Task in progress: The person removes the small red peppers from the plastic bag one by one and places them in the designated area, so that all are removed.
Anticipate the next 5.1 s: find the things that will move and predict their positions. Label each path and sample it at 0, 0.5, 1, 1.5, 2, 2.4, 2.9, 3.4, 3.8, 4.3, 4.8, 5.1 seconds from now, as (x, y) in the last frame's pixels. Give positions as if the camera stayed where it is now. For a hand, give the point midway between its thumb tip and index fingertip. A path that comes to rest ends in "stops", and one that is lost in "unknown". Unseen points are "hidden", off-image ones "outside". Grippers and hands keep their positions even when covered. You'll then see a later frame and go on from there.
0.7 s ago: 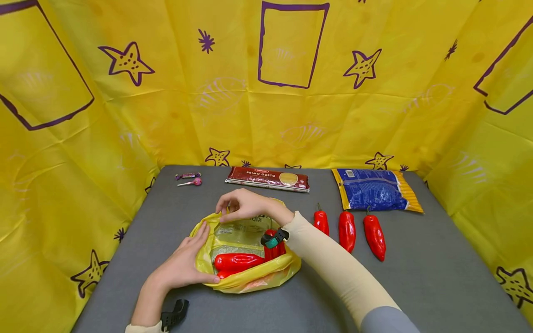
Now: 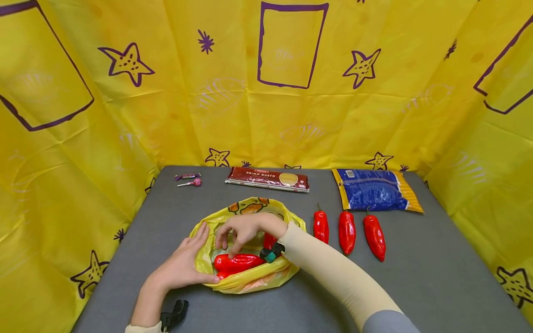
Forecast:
red pepper: (237, 263) (237, 263) (236, 260) (236, 258) (240, 254) (248, 247) (258, 241) (264, 237) (272, 235) (283, 229) (294, 225) (307, 220)
right hand: (219, 255) (219, 265) (217, 260) (216, 259) (218, 255) (228, 246) (238, 239) (246, 232) (254, 227) (267, 221) (282, 212) (298, 206)

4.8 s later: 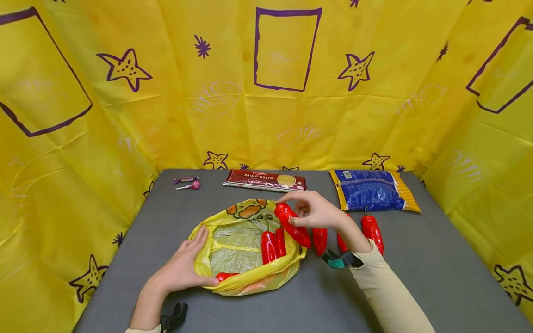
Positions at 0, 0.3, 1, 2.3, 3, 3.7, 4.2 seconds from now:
red pepper: (292, 226) (305, 221) (342, 221) (398, 234) (400, 236) stops
right hand: (280, 213) (296, 207) (337, 206) (396, 219) stops

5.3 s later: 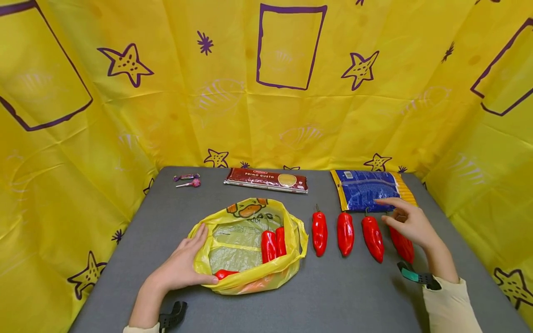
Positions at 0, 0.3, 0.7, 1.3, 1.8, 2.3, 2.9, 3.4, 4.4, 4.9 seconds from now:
right hand: (378, 211) (363, 207) (339, 199) (299, 191) (269, 190) (238, 199) (213, 235) (214, 265) (215, 277) (216, 276)

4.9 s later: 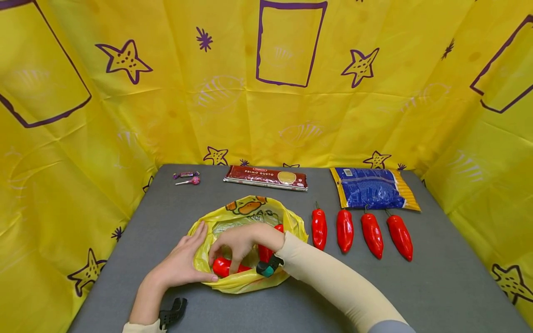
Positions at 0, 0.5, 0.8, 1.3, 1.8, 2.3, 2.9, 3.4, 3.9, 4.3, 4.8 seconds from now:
red pepper: (231, 268) (232, 263) (234, 259) (239, 254) (234, 233) (240, 227) (275, 221) (316, 232) (336, 261) (337, 269) (337, 270)
right hand: (217, 273) (214, 264) (215, 258) (218, 253) (216, 226) (224, 218) (261, 207) (309, 217) (328, 243) (327, 251) (326, 255)

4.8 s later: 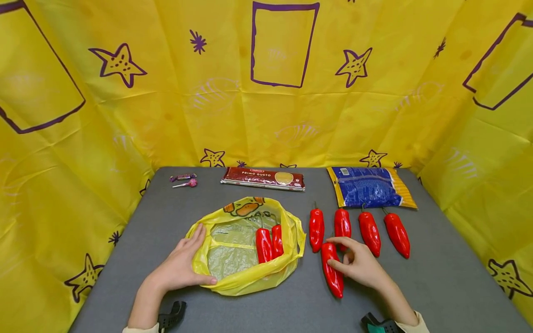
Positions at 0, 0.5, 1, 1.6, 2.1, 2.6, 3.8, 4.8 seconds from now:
red pepper: (263, 245) (263, 245) (263, 245) (263, 245) (263, 245) (263, 245) (257, 244) (252, 241)
right hand: (324, 255) (327, 253) (327, 240) (281, 213) (253, 204) (244, 208) (247, 245) (239, 230)

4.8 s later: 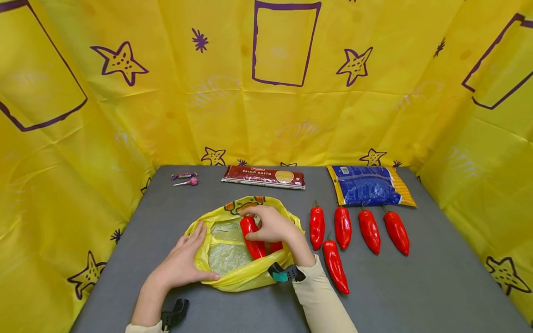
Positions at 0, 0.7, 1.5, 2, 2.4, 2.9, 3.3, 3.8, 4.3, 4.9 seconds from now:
red pepper: (253, 239) (244, 225) (276, 224) (312, 237) (346, 240) (365, 261) (361, 269) stops
right hand: (240, 228) (236, 208) (268, 207) (305, 221) (342, 226) (358, 244) (355, 253) (357, 250) (360, 245) (335, 223)

